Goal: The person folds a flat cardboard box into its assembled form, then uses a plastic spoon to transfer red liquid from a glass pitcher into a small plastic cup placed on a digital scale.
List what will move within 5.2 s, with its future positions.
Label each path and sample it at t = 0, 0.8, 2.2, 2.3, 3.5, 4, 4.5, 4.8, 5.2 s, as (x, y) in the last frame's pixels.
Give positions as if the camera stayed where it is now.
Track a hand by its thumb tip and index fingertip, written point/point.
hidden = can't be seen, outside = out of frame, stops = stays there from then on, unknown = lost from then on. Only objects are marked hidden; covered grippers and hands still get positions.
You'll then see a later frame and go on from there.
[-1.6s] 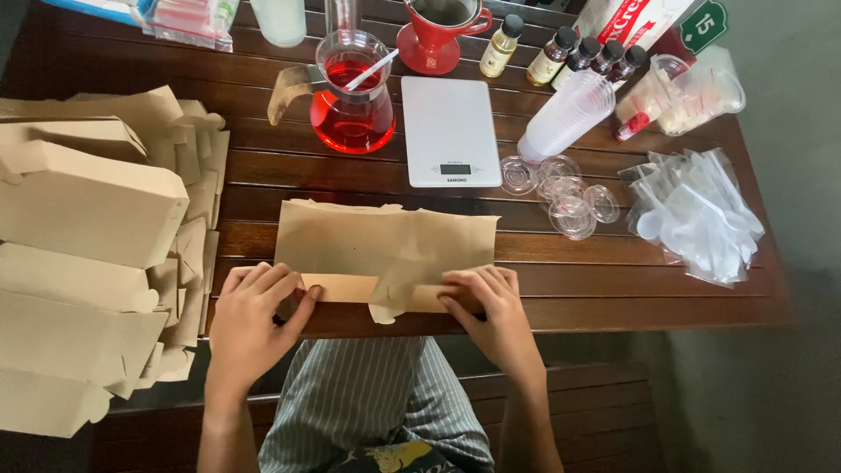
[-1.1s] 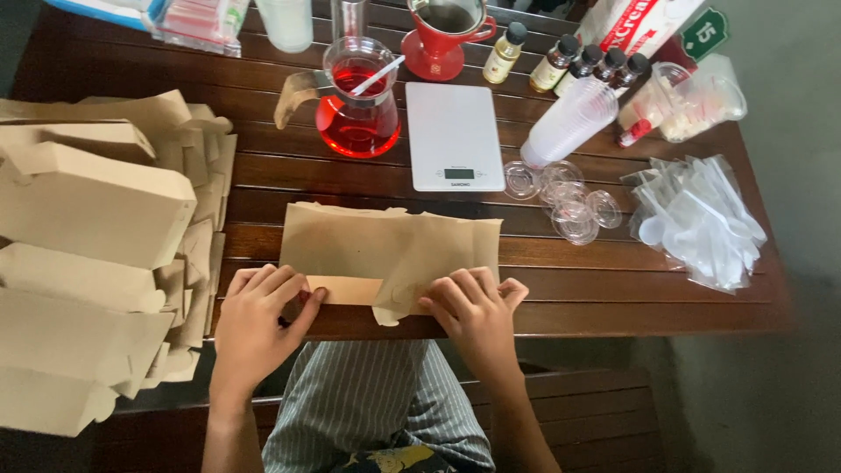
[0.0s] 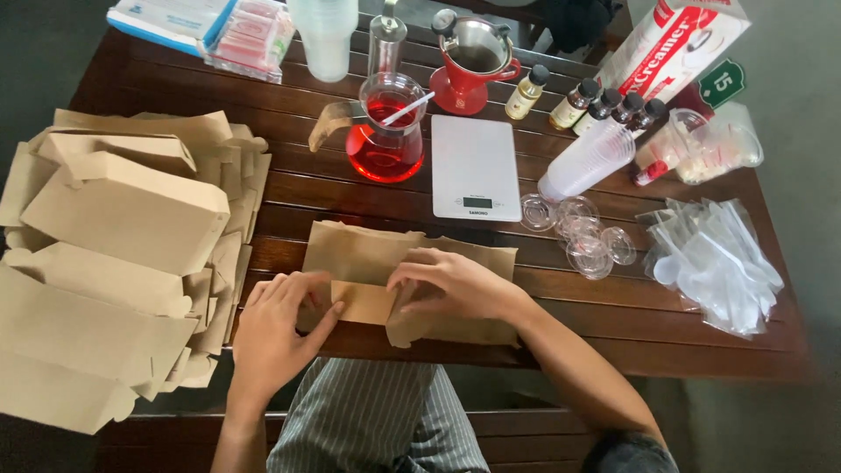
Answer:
brown cardboard clamshell box: (405, 280) (408, 282) (424, 291) (422, 293) (425, 294) (431, 293) (426, 270) (435, 229) (426, 233)
left hand: (341, 304)/(332, 286) (341, 306)/(345, 288) (350, 320)/(323, 290) (349, 318)/(322, 290) (333, 305)/(313, 285) (345, 328)/(325, 284) (335, 216)/(341, 205) (364, 134)/(355, 139) (381, 184)/(385, 199)
right hand: (401, 312)/(391, 292) (399, 310)/(390, 293) (405, 322)/(403, 288) (403, 322)/(403, 288) (404, 318)/(401, 288) (412, 247)/(413, 214) (447, 215)/(454, 166) (482, 181)/(492, 142) (484, 185)/(484, 146)

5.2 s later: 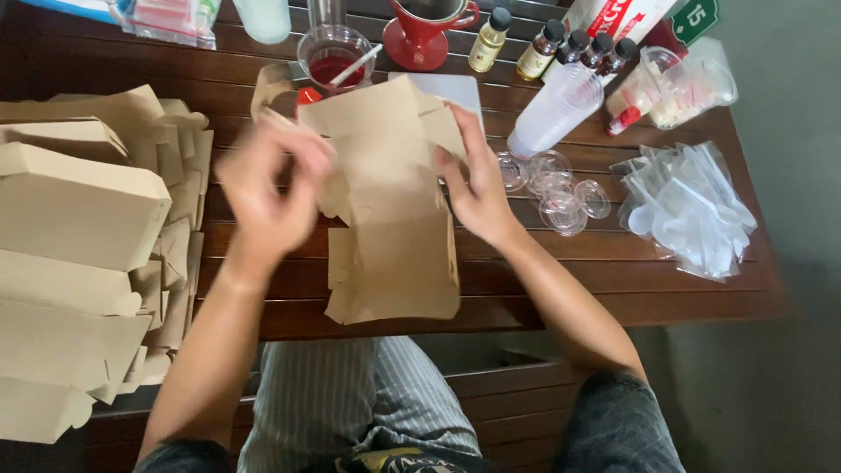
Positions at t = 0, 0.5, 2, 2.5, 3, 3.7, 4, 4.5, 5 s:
brown cardboard clamshell box: (388, 204) (351, 220) (366, 264) (364, 264) (368, 265) (367, 258) (365, 259) (366, 263) (374, 267)
left hand: (322, 153)/(330, 170) (405, 213)/(383, 164) (399, 196)/(404, 213) (401, 193)/(405, 212) (405, 195)/(399, 206) (401, 189)/(397, 201) (402, 189)/(393, 204) (398, 195)/(402, 199) (401, 197)/(408, 206)
right hand: (445, 147)/(440, 103) (401, 209)/(375, 165) unknown

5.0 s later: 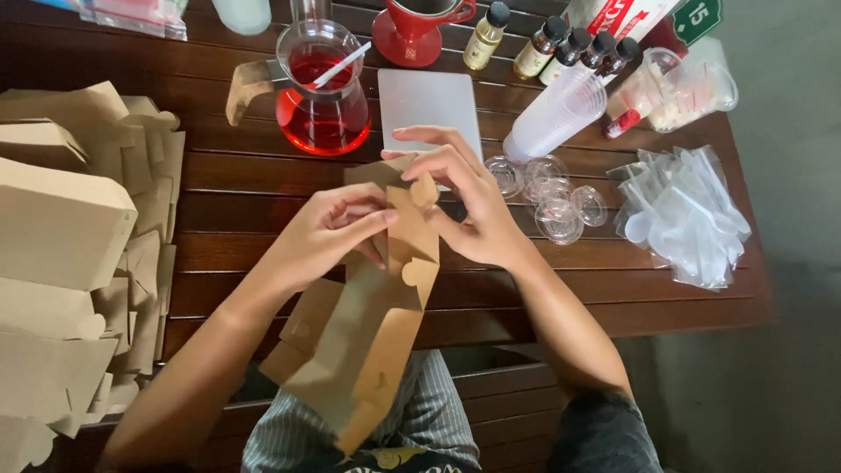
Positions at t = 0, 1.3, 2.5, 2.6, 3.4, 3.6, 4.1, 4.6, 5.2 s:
brown cardboard clamshell box: (364, 292) (352, 281) (360, 285) (355, 284) (370, 294) (373, 297) (365, 301) (351, 296) (345, 296)
left hand: (394, 216)/(401, 224) (374, 195)/(383, 203) (372, 203)/(378, 203) (371, 203)/(377, 201) (374, 202)/(372, 199) (379, 206)/(375, 203) (386, 230)/(381, 218) (387, 220)/(383, 214) (384, 213)/(380, 206)
right hand: (425, 205)/(404, 180) (423, 189)/(402, 201) (424, 188)/(407, 204) (423, 190)/(404, 204) (414, 206)/(395, 207) (413, 209)/(401, 201) (408, 223)/(400, 192) (448, 218)/(457, 160) (507, 242)/(506, 208)

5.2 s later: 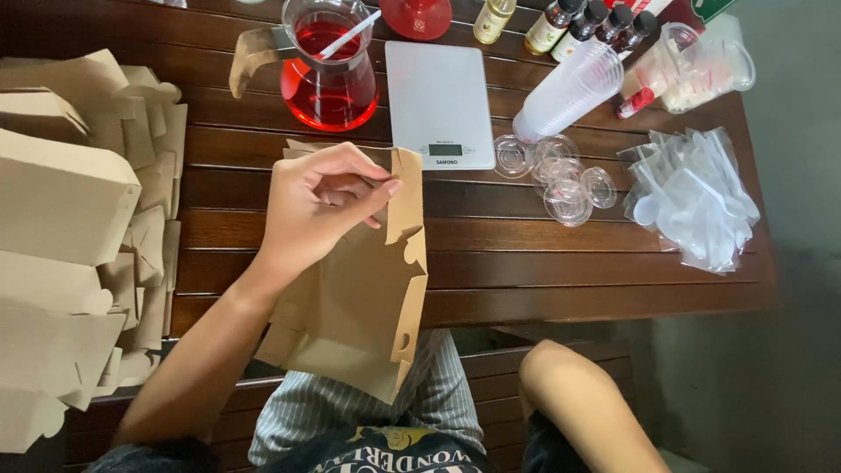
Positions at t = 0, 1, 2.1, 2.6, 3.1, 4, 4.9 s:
brown cardboard clamshell box: (352, 273) (344, 198) (361, 200) (364, 201) (363, 206) (349, 173) (336, 178)
left hand: (393, 190)/(388, 182) (321, 148)/(299, 148) (386, 184)/(378, 159) (396, 201)/(390, 163) (395, 215)/(382, 172) (408, 233)/(415, 220) (410, 164)/(421, 158)
right hand: (523, 218)/(522, 183) (372, 222)/(378, 154) (412, 162)/(427, 164) (410, 174)/(427, 157) (412, 183)/(430, 175) (418, 210)/(412, 132) (420, 216)/(430, 152)

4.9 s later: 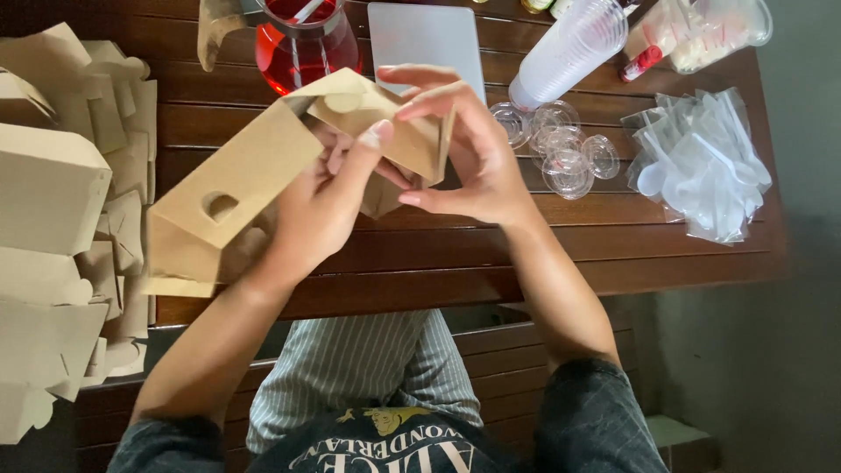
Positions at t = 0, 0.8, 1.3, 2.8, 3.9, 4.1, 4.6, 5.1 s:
brown cardboard clamshell box: (302, 151) (325, 151) (323, 156) (335, 150) (341, 145) (331, 141) (317, 133) (333, 149)
left hand: (383, 132)/(397, 126) (393, 144)/(408, 137) (398, 150)/(408, 139) (405, 162)/(385, 165) (393, 156)/(393, 125) (380, 147)/(377, 109) (368, 132)/(370, 109) (397, 164)/(402, 127)
right hand: (399, 190)/(404, 118) (421, 139)/(441, 153) (419, 140)/(439, 142) (422, 141)/(447, 143) (408, 148)/(435, 148) (407, 156)/(423, 148) (403, 175)/(405, 151) (420, 138)/(406, 95)

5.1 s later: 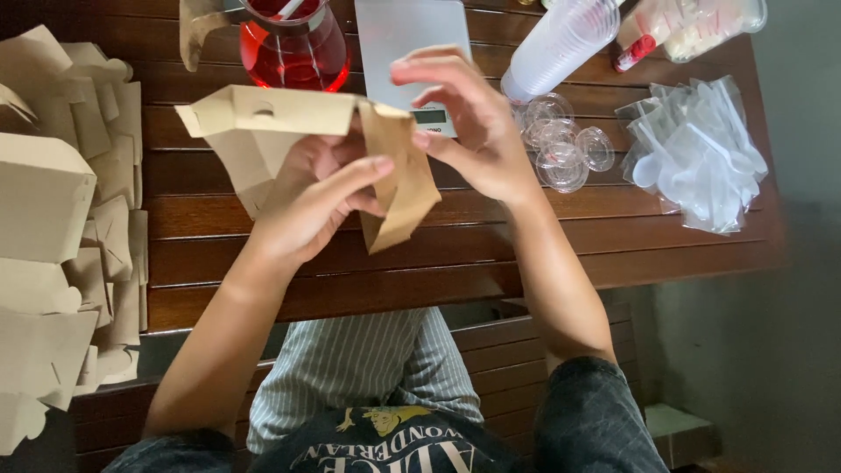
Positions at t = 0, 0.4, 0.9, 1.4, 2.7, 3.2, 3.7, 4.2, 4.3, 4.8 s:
brown cardboard clamshell box: (322, 147) (337, 150) (336, 154) (335, 153) (343, 144) (325, 149) (346, 165) (367, 156) (364, 156) (365, 198)
left hand: (387, 161)/(392, 123) (383, 153)/(377, 162) (387, 157)/(382, 168) (387, 151)/(397, 154) (384, 155)/(387, 168) (396, 166)/(390, 178) (430, 223)/(442, 224) (406, 195)/(434, 199) (377, 170)/(413, 162) (366, 189)/(339, 126)
right hand: (410, 134)/(394, 90) (404, 126)/(388, 106) (423, 152)/(405, 156) (429, 147)/(411, 162) (417, 161)/(402, 140) (408, 182)/(394, 153) (408, 162)/(396, 76) (408, 111)/(405, 58) (411, 116)/(407, 59) (384, 203)/(379, 160)

